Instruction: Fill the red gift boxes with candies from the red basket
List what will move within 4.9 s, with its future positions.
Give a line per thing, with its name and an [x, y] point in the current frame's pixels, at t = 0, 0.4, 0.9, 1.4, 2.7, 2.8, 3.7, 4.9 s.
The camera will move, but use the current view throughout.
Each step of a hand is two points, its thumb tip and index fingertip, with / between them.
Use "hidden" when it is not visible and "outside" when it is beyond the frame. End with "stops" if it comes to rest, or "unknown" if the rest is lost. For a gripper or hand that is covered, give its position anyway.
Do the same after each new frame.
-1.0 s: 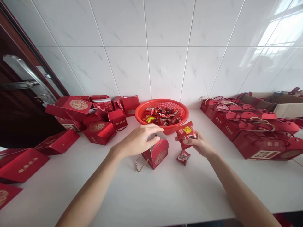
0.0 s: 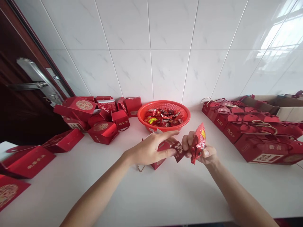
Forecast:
red gift box with rope handles: [159, 155] [159, 155] [159, 155] [157, 152] [156, 149] [157, 150] [161, 152] [160, 151]
red snack packet with yellow label: [199, 141] [178, 125] [160, 120] [158, 120] [156, 146] [157, 146] [161, 141] hidden
small dark red candy packet: [178, 151] [158, 139] hidden hidden hidden hidden hidden hidden
left hand: [176, 151]/[181, 134] [155, 129]/[157, 120] [152, 137]/[150, 140] [147, 146]/[146, 145] [146, 149]/[159, 129] [148, 149]/[158, 129] [160, 143]/[162, 129] [161, 141]/[157, 144]
right hand: [203, 155]/[190, 146] [175, 140]/[169, 131] [157, 133]/[161, 129] [154, 132]/[157, 123] [162, 149]/[159, 150] unknown

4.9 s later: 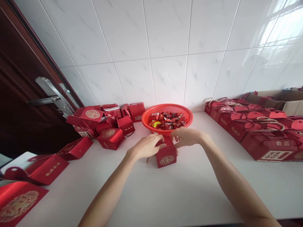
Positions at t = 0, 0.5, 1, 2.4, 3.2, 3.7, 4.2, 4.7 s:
red gift box with rope handles: [166, 153] [165, 153] [165, 155] [164, 153] [165, 153] [171, 153] [175, 154] [174, 154]
left hand: [166, 143]/[163, 147] [165, 150]/[163, 145] [163, 153]/[163, 145] [158, 142]/[158, 144] [162, 134]/[165, 133] [170, 143]/[166, 135] [170, 148]/[167, 148] [170, 148]/[170, 146]
right hand: [175, 148]/[175, 144] [177, 146]/[170, 141] [174, 148]/[170, 149] [164, 139]/[169, 141] [161, 140]/[167, 141] [169, 137]/[172, 138] [172, 138]/[176, 138] [172, 137]/[177, 137]

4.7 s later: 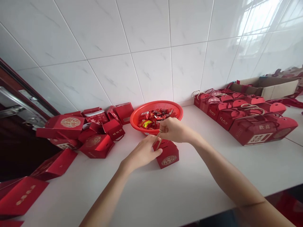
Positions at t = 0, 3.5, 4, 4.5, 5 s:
red gift box with gold emblem: [97, 146] [97, 146] [99, 146] [117, 150] [153, 161]
left hand: [162, 148]/[162, 146] outside [101, 153]/[92, 138] [110, 144]/[109, 135] [153, 154]/[150, 142]
right hand: [163, 136]/[167, 136] [164, 172]/[160, 175] [164, 177]/[160, 181] [155, 172]/[153, 167] [163, 144]/[163, 143]

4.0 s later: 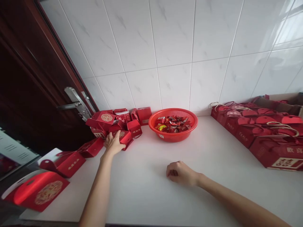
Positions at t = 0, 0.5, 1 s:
red gift box with gold emblem: [123, 139] [137, 144] [166, 159]
left hand: [124, 145]/[119, 131] [133, 138]/[132, 130] [166, 153]/[165, 142]
right hand: [173, 177]/[169, 180] [165, 170]/[164, 166] [176, 146]/[175, 146]

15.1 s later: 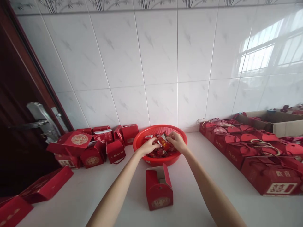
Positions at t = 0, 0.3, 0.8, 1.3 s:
left hand: [160, 145]/[162, 142] [164, 157]/[165, 153] [160, 141]/[160, 143] [158, 138]/[159, 140]
right hand: [167, 136]/[170, 138] [168, 135]/[169, 137] [172, 131]/[172, 133] [167, 134]/[171, 137]

